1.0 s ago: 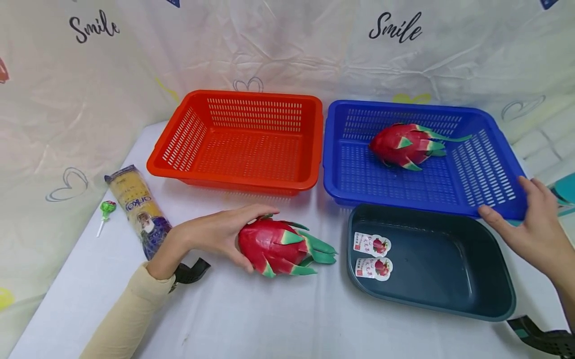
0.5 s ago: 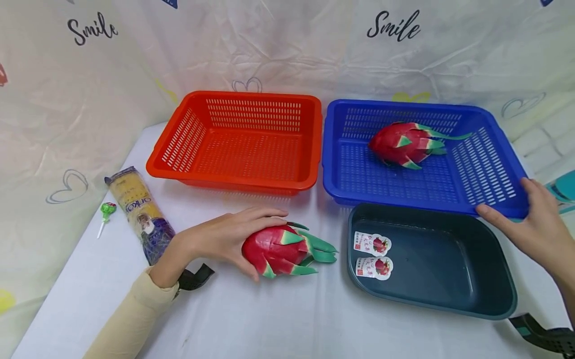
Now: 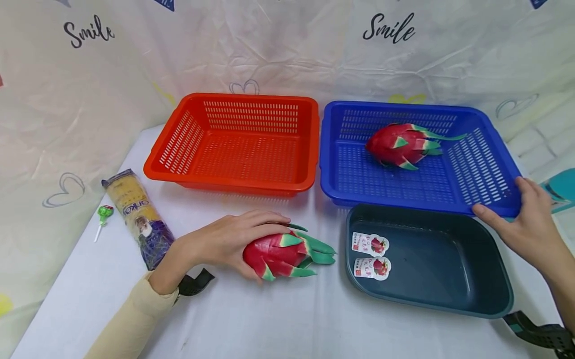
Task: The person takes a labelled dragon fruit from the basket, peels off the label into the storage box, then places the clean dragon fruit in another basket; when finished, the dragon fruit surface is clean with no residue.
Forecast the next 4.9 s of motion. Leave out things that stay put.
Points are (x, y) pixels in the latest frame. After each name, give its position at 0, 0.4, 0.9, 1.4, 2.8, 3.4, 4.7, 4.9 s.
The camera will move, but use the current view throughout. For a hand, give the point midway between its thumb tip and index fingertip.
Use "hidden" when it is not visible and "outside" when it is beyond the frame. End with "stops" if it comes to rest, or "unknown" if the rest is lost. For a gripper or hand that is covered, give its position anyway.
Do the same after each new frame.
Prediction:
red dragon fruit with green tips: (282, 254) (282, 255) (271, 249) (258, 235) (397, 156) (387, 172) (378, 178) (377, 178)
left hand: (285, 258) (285, 260) (272, 255) (256, 244) (407, 157) (395, 168) (388, 178) (389, 175)

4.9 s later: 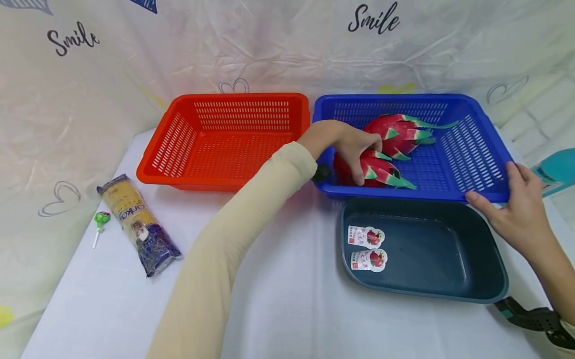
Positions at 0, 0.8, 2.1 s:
left hand: (381, 167) (382, 166) (398, 144)

